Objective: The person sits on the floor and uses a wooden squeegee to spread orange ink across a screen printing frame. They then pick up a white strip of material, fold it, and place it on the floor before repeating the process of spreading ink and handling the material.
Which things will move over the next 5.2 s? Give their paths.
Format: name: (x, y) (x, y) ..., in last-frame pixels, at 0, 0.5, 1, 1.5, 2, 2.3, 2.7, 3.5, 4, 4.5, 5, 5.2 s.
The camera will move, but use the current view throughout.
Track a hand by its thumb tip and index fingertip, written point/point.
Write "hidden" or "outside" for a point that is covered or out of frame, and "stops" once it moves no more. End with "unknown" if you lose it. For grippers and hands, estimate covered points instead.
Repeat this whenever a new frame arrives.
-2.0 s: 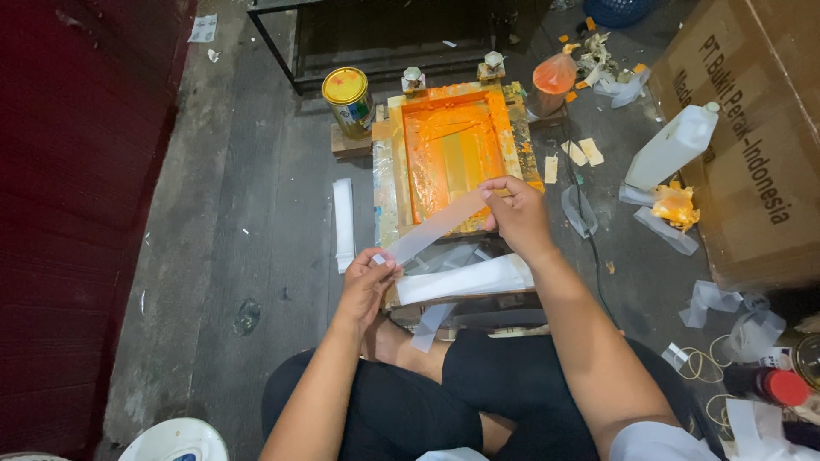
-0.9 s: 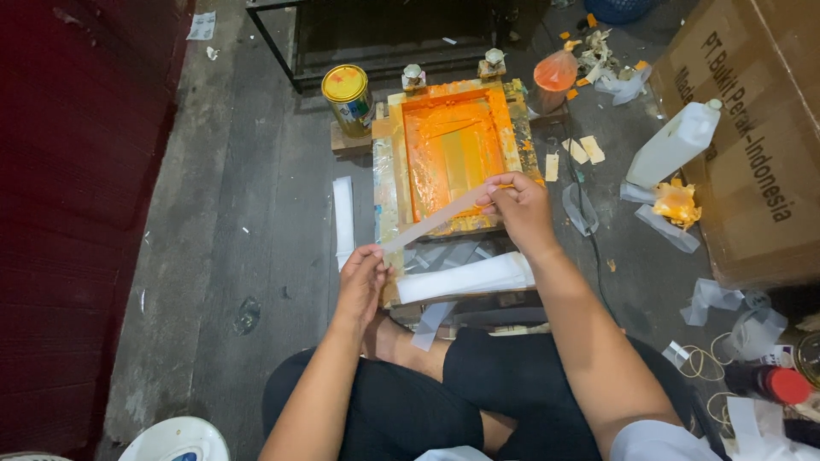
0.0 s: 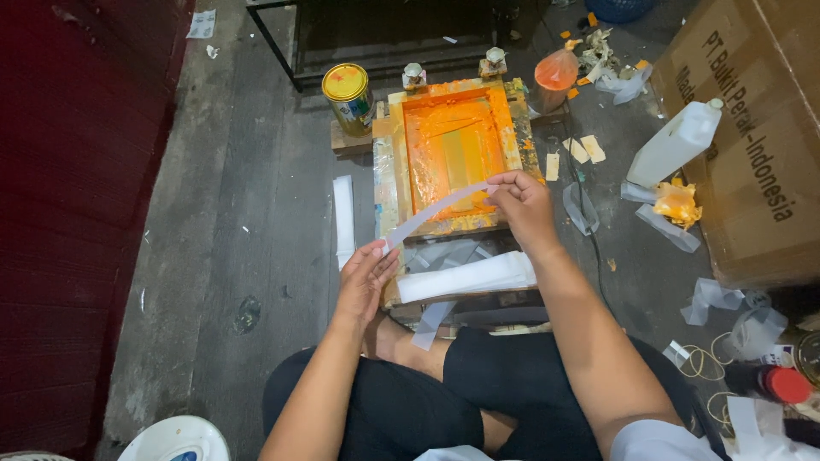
translucent white strip: (434, 209) (437, 219) (439, 223) (444, 223) (450, 224) (436, 233) (443, 229) (443, 223) (442, 225) (446, 223) (427, 231) (423, 234)
left hand: (379, 250)/(383, 243) (383, 252)/(383, 244) (389, 255)/(383, 240) (392, 257)/(386, 254) (394, 258)/(387, 254) (397, 261)/(392, 255) (401, 261)/(396, 255) (398, 261)/(393, 255) (399, 261)/(394, 256) (397, 264)/(392, 255) (377, 273)/(369, 262) (374, 278)/(364, 264)
right hand: (494, 194)/(490, 182) (489, 191)/(490, 183) (493, 190)/(496, 174) (486, 191)/(483, 174) (421, 245)/(424, 214) (395, 264)/(397, 248) (405, 251)/(399, 243) (447, 208)/(438, 194) (486, 184)/(476, 169) (485, 182)/(471, 174) (470, 214)/(459, 215) (464, 228)/(458, 222)

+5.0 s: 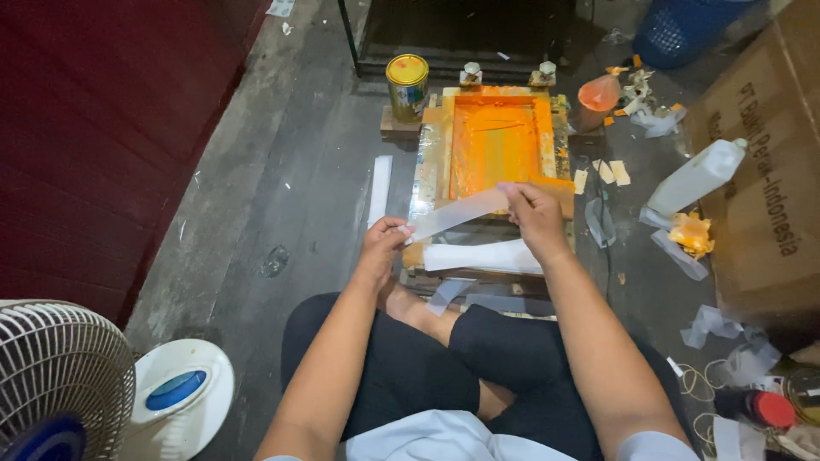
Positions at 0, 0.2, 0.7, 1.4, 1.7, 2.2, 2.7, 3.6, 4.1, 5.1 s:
translucent white strip: (457, 213) (453, 216) (417, 216) (379, 186) (381, 192) stops
left hand: (410, 233)/(404, 223) (408, 236)/(400, 223) (373, 245)/(383, 233) (372, 227)/(374, 214) (378, 226)/(380, 214) (375, 223)/(373, 211) (379, 199)/(374, 186) (451, 269)/(453, 253) stops
right hand: (510, 187)/(500, 187) (503, 197)/(497, 192) (453, 207)/(448, 200) (379, 154)/(381, 153) (378, 165)/(379, 162) (373, 182)/(378, 156) (448, 192)/(444, 176) (524, 261)/(516, 244) (524, 261)/(515, 244) (529, 258)/(521, 239)

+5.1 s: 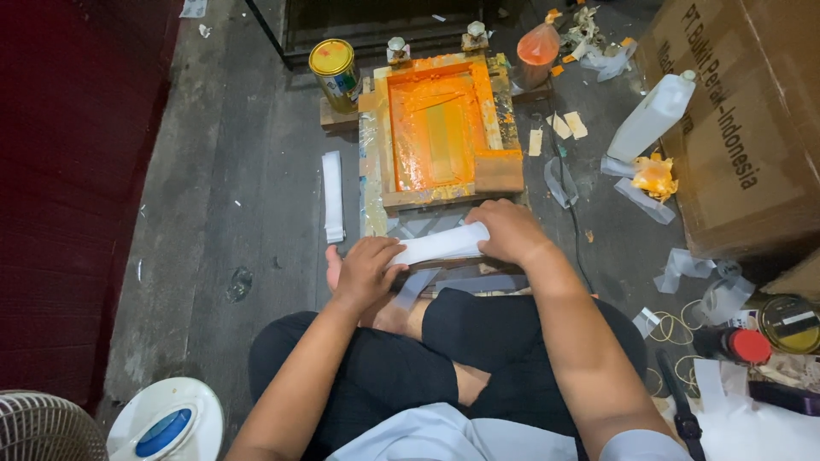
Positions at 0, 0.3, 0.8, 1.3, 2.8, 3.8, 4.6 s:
translucent white strip: hidden hidden hidden (423, 232) (400, 215) (442, 197) (449, 209)
stack of white strips: (441, 245) (441, 244) (436, 244) (428, 249) (394, 209) stops
left hand: (404, 265)/(405, 247) (403, 267)/(404, 248) (406, 260)/(405, 246) (395, 252)/(375, 212) (380, 208)/(392, 192) (413, 252)/(419, 211) (409, 253)/(424, 225)
right hand: (481, 243)/(470, 224) (482, 245)/(471, 225) (468, 253)/(462, 226) (460, 238)/(456, 212) (429, 244)/(424, 235) (430, 218)/(431, 214) (486, 174)/(487, 176)

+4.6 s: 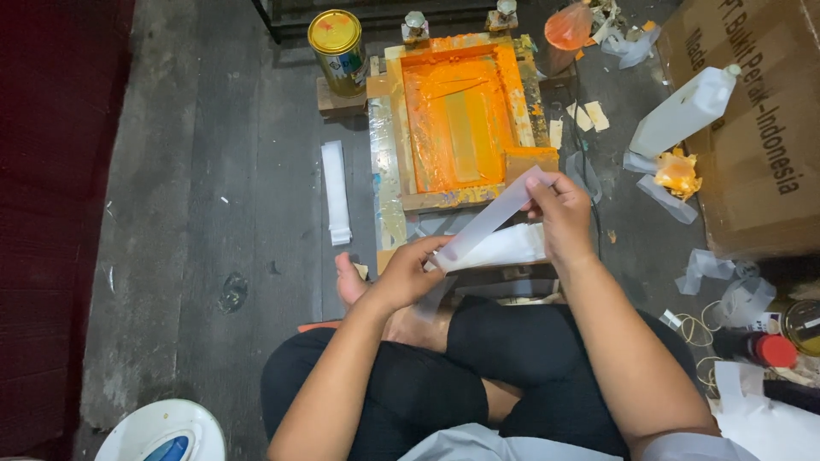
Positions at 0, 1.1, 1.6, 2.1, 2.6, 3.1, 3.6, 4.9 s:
translucent white strip: (487, 220) (488, 218) (469, 202) (472, 200) (491, 213) (506, 219) (506, 214) (471, 227)
left hand: (441, 270)/(459, 238) (437, 256)/(438, 248) (414, 229)/(410, 225) (412, 228)/(419, 227) (434, 243)/(432, 224) (455, 261)/(457, 244) (456, 257)/(456, 249) (417, 241)/(418, 255)
right hand: (530, 181)/(529, 183) (546, 181)/(545, 173) (537, 185)/(538, 179) (543, 183)/(540, 178) (523, 194)/(520, 160) (464, 239)/(457, 220) (473, 225)/(465, 220) (513, 190)/(505, 182)

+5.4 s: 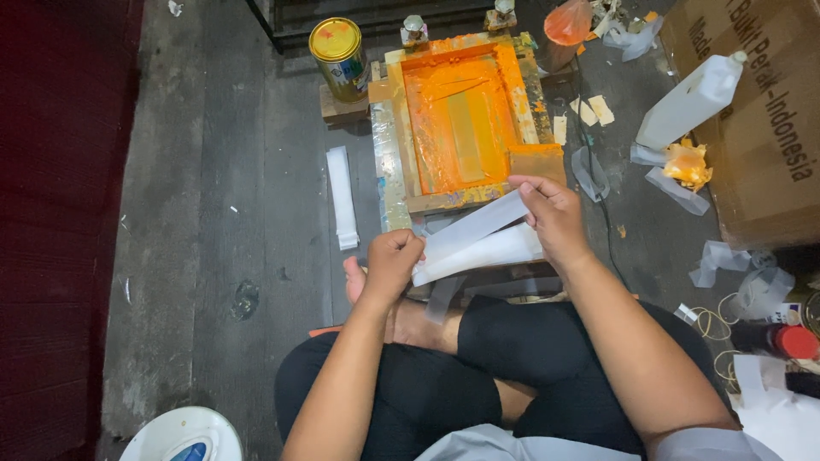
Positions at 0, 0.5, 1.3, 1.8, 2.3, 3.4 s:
translucent white strip: (475, 225) (474, 223) (452, 200) (442, 194) (447, 220) (474, 149)
orange-inked screen printing frame: (463, 123) (463, 123) (463, 123) (463, 123) (466, 113) (476, 52)
wooden squeegee: (537, 164) (537, 164) (537, 164) hidden hidden (590, 26)
left hand: (420, 242)/(422, 256) (417, 238)/(419, 249) (407, 229)/(408, 214) (408, 222)/(406, 205) (400, 235)/(404, 220) (482, 191)/(460, 172)
right hand: (523, 186)/(511, 178) (528, 184)/(515, 172) (512, 213)/(512, 154) (504, 209)/(491, 158) (510, 192)/(506, 151) (528, 80)/(533, 50)

